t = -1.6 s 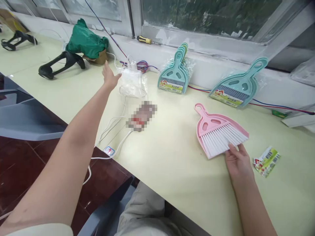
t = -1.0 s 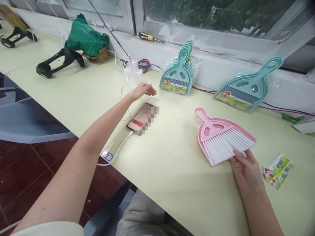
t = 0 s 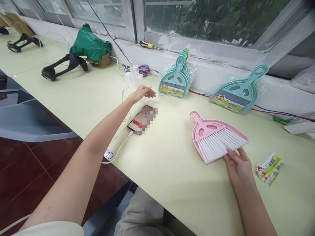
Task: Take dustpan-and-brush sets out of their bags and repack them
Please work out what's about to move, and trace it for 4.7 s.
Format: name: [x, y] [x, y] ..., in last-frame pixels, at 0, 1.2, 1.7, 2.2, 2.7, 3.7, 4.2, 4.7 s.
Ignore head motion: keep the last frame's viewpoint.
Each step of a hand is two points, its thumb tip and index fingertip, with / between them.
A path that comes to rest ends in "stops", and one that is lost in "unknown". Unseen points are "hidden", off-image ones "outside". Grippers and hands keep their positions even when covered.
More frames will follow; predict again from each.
pink dustpan: [216, 136] [258, 154] [234, 163] [237, 161] [231, 153] [193, 139] [238, 168] [231, 164]
pink brush with white bristles: [217, 138] [261, 156] [234, 165] [235, 164] [229, 157] [239, 168] [233, 165] [230, 165]
left hand: [155, 85]/[156, 94] [252, 170]/[255, 149] [242, 154]/[248, 145] [241, 152]/[249, 144] [226, 144]/[237, 136] [191, 128]/[184, 125] [220, 154]/[213, 150] [210, 151]/[210, 149]
right hand: [227, 149]/[233, 142] [256, 160]/[263, 151] [251, 155]/[248, 157] [253, 153]/[249, 153] [254, 152]/[250, 152] [239, 158]/[245, 159] [225, 157]/[222, 155] [222, 155]/[219, 153]

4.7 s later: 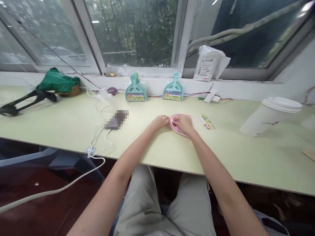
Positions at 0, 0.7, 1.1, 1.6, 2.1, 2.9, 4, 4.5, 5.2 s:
pink dustpan: [180, 125] [177, 118] [173, 112] [173, 111] [176, 112] [162, 111] [162, 112] [176, 110] [170, 109]
pink brush with white bristles: [180, 126] [176, 119] [172, 113] [173, 113] [175, 114] [162, 113] [163, 114] [175, 112] [171, 110]
green and yellow label card: [208, 122] [208, 122] [208, 122] [208, 122] [208, 122] [177, 119] [181, 122] [177, 118] [174, 114]
left hand: [166, 122]/[167, 122] [164, 112]/[166, 114] [159, 105]/[160, 104] [159, 105]/[160, 103] [161, 104]/[161, 103] [157, 111]/[157, 107] [159, 111]/[156, 106] [175, 117]/[169, 108] [170, 115]/[168, 106]
right hand: [173, 121]/[173, 122] [169, 114]/[170, 116] [168, 109]/[170, 111] [169, 110]/[171, 110] [170, 107]/[173, 107] [181, 120]/[174, 119] [178, 115]/[181, 114] [183, 110]/[185, 114] [175, 114]/[177, 112]

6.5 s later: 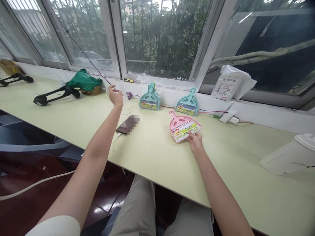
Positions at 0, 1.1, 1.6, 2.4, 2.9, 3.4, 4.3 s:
pink dustpan: [184, 127] [199, 125] [186, 130] [180, 130] [184, 123] stops
pink brush with white bristles: [184, 127] [199, 126] [186, 130] [180, 130] [183, 124] stops
green and yellow label card: [186, 130] [201, 130] [191, 133] [183, 133] [186, 128] stops
clear plastic bag: [118, 96] [162, 120] [162, 123] [168, 125] [175, 116] [180, 119] [178, 120]
left hand: [122, 93]/[116, 87] [152, 120]/[148, 112] [164, 125]/[165, 122] [168, 123]/[171, 121] [162, 113]/[160, 111] [177, 120]/[181, 120] [177, 125]/[180, 121]
right hand: [187, 132]/[190, 130] [202, 131]/[205, 130] [195, 133]/[196, 131] [185, 132]/[186, 129] [187, 129]/[189, 127] [188, 129]/[191, 126] [185, 128]/[187, 127]

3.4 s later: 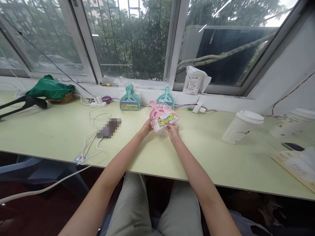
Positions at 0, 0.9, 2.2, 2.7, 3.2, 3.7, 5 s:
pink dustpan: [162, 116] [161, 117] [165, 114] [167, 113] [154, 115] [156, 119] [127, 102]
pink brush with white bristles: [162, 117] [161, 117] [165, 115] [167, 115] [155, 116] [156, 120] [127, 103]
green and yellow label card: [165, 120] [163, 121] [167, 120] [169, 119] [156, 120] [157, 124] [128, 108]
clear plastic bag: [157, 115] [156, 116] [162, 116] [166, 117] [156, 120] [157, 122] [128, 104]
left hand: [154, 116]/[159, 116] [155, 120]/[159, 116] [154, 115]/[144, 108] [159, 118]/[162, 119] [150, 120]/[150, 116] [152, 123]/[153, 120] [121, 110]/[121, 108]
right hand: [166, 122]/[168, 120] [163, 122]/[165, 121] [169, 120]/[171, 119] [171, 119]/[172, 118] [168, 123]/[166, 121] [167, 124]/[166, 122] [136, 108]/[138, 106]

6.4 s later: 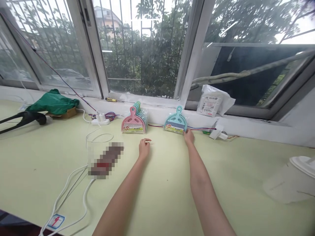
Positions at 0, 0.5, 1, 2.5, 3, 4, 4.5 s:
light blue dustpan: [176, 123] [171, 133] [173, 158] [186, 159] [174, 156] hidden [168, 162]
light blue brush: [176, 124] [171, 135] [174, 159] [187, 160] [174, 158] [205, 173] [207, 176]
green and yellow label card: [174, 129] [171, 141] [175, 164] [191, 165] [217, 162] [247, 186] [247, 186]
clear plastic bag: [176, 123] [171, 138] [177, 171] [100, 166] stops
left hand: [148, 144]/[151, 141] [154, 137]/[159, 138] [164, 160]/[167, 154] [135, 141]/[133, 139] [162, 150]/[164, 151] unknown
right hand: [183, 131]/[185, 131] [181, 139]/[182, 140] [193, 161]/[194, 160] [197, 167]/[199, 165] [221, 164]/[215, 169] [209, 163]/[207, 164] [204, 167]/[213, 168]

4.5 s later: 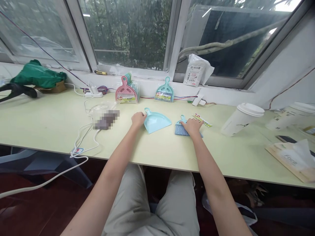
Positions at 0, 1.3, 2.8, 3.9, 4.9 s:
light blue dustpan: [156, 121] [175, 131] [155, 116] [163, 114] [163, 114]
light blue brush: [184, 128] [174, 132] [156, 118] [163, 115] [164, 115]
green and yellow label card: [202, 121] [202, 121] [178, 123] [166, 118] [168, 118]
left hand: [146, 115]/[144, 117] [165, 127]/[168, 127] [152, 115]/[149, 112] [163, 119]/[161, 113] [162, 118]/[154, 110]
right hand: [182, 121]/[188, 122] [168, 126]/[168, 126] [182, 123]/[179, 121] [168, 117]/[169, 114] [170, 115]/[169, 115]

